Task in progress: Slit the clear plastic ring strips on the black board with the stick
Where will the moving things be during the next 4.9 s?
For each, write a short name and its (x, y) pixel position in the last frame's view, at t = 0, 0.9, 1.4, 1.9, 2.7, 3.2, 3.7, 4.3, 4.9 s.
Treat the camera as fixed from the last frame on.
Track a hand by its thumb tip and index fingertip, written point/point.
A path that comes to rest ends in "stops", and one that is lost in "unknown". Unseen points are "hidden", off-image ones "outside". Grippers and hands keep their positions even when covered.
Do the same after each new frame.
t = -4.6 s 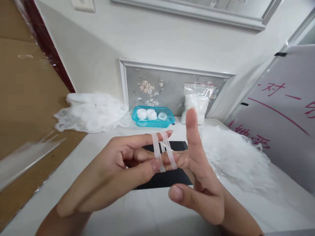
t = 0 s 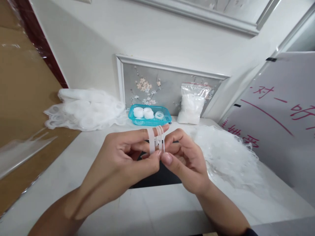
bunch of white plastic rings: (157, 140) (157, 138) (157, 137) (157, 137) (157, 138) (157, 138) (158, 141) (170, 123) (134, 113)
left hand: (164, 152)/(169, 137) (164, 151)/(170, 133) (167, 150)/(168, 130) (167, 148)/(167, 131) (168, 148)/(169, 134) (167, 147)/(169, 129) (166, 151)/(166, 154) (163, 143)/(168, 128) (110, 112)/(110, 108)
right hand: (163, 158)/(167, 152) (166, 153)/(166, 154) (168, 152)/(169, 154) (169, 150)/(169, 153) (169, 147)/(166, 152) (170, 145)/(166, 151) (164, 143)/(155, 145) (167, 113)/(164, 113) (132, 119)/(136, 120)

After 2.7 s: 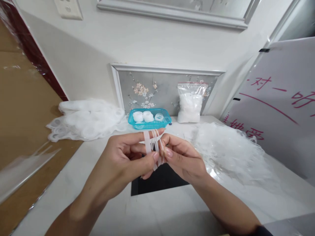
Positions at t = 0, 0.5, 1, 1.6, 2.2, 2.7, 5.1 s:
bunch of white plastic rings: (154, 143) (154, 143) (155, 146) (169, 125) (134, 118) hidden hidden
white stick with black blade tip: hidden hidden hidden (165, 153) (165, 153) hidden (174, 163)
left hand: (164, 153)/(166, 137) (164, 152)/(166, 133) (164, 155)/(165, 159) (163, 146)/(167, 130) (109, 120)/(109, 117) (88, 123)/(89, 120) (93, 83)/(86, 87)
right hand: (166, 151)/(164, 156) (166, 149)/(164, 156) (161, 148)/(152, 151) (164, 116)/(162, 116) (133, 124)/(136, 125) unknown

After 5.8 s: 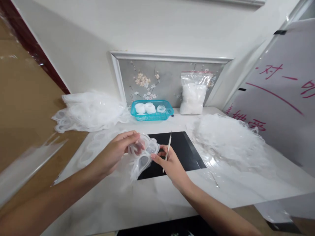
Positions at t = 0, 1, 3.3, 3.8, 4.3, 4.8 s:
white stick with black blade tip: (167, 151) (168, 160) (225, 130) (271, 77) (255, 59) (237, 70)
clear plastic sheet of rings: (130, 154) (118, 154) (193, 157) (208, 138) (192, 130) (167, 87)
left hand: (142, 134)/(143, 146) (155, 168)/(152, 165) unknown
right hand: (151, 154)/(160, 151) (159, 151)/(167, 156) (227, 138)/(228, 133) (245, 94)/(256, 94) (227, 63)/(244, 68) (224, 67)/(234, 71)

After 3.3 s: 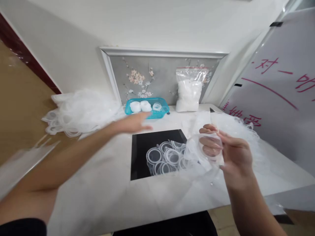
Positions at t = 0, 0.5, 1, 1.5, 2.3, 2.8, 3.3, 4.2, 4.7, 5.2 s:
white stick with black blade tip: (215, 130) (249, 75) (241, 55) (226, 67) (177, 117) (182, 108) (178, 125) (202, 148) (179, 123) (179, 121)
clear plastic sheet of rings: (185, 157) (195, 139) (182, 129) (156, 86) (158, 145) (157, 137) (155, 138) (159, 149) (159, 147) (160, 145)
right hand: (218, 137)/(219, 132) (230, 91)/(244, 91) (217, 58)/(234, 64) (215, 62)/(226, 67) (173, 124)/(178, 123) (178, 116)/(178, 115) (175, 133)/(178, 131) (199, 162)/(205, 159) (176, 133)/(179, 129) (177, 131)/(180, 127)

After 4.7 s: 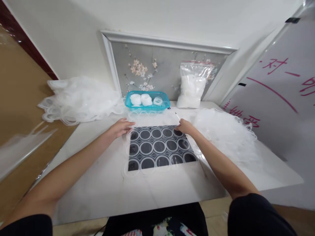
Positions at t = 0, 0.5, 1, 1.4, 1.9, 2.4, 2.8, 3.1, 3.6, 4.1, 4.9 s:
white stick with black blade tip: (179, 119) (179, 117) (179, 116) (182, 106) (171, 121) (152, 144) (156, 140) (152, 139) (151, 143) (148, 164) (165, 146)
clear plastic sheet of rings: (157, 141) (158, 140) (158, 139) (156, 133) (152, 134) (156, 134) stops
left hand: (135, 124)/(128, 117) (133, 128)/(134, 122) (133, 131)/(133, 120) (132, 122)/(132, 111) (134, 149)/(135, 149) (134, 168)/(137, 162) (136, 166)/(137, 159) (134, 165)/(137, 158) (135, 168)/(137, 161) (134, 167)/(133, 167) (148, 177)/(145, 168)
right hand: (175, 129)/(178, 124) (176, 127)/(179, 123) (177, 125)/(178, 121) (179, 114)/(179, 111) (165, 122)/(166, 114) (141, 138)/(139, 148) (138, 148)/(142, 145) (137, 149)/(140, 150) (138, 154)/(139, 157) (143, 148)/(139, 150) (151, 153)/(150, 155)

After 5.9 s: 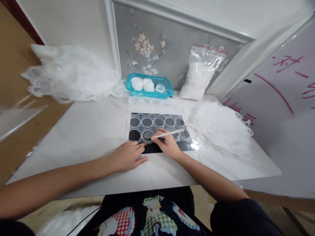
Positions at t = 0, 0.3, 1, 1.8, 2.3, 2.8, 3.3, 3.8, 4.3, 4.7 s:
white stick with black blade tip: (167, 134) (167, 135) (165, 139) (177, 134) (177, 133) (179, 137) (214, 118) (184, 136) (185, 136) (184, 149)
left hand: (147, 158)/(142, 154) (148, 159)/(142, 154) (149, 159)/(143, 154) (154, 159)/(148, 154) (161, 158)/(155, 151) (162, 157)/(156, 152) (164, 154)/(152, 152) (176, 155)/(169, 147) (176, 155)/(170, 148) (177, 157)/(167, 152)
right hand: (153, 138)/(151, 139) (152, 140)/(149, 141) (152, 141)/(149, 143) (168, 135)/(165, 137) (165, 137)/(163, 139) (165, 140)/(163, 142) (196, 114)/(191, 115) (178, 137)/(175, 138) (178, 137)/(174, 139) (177, 141)/(171, 141)

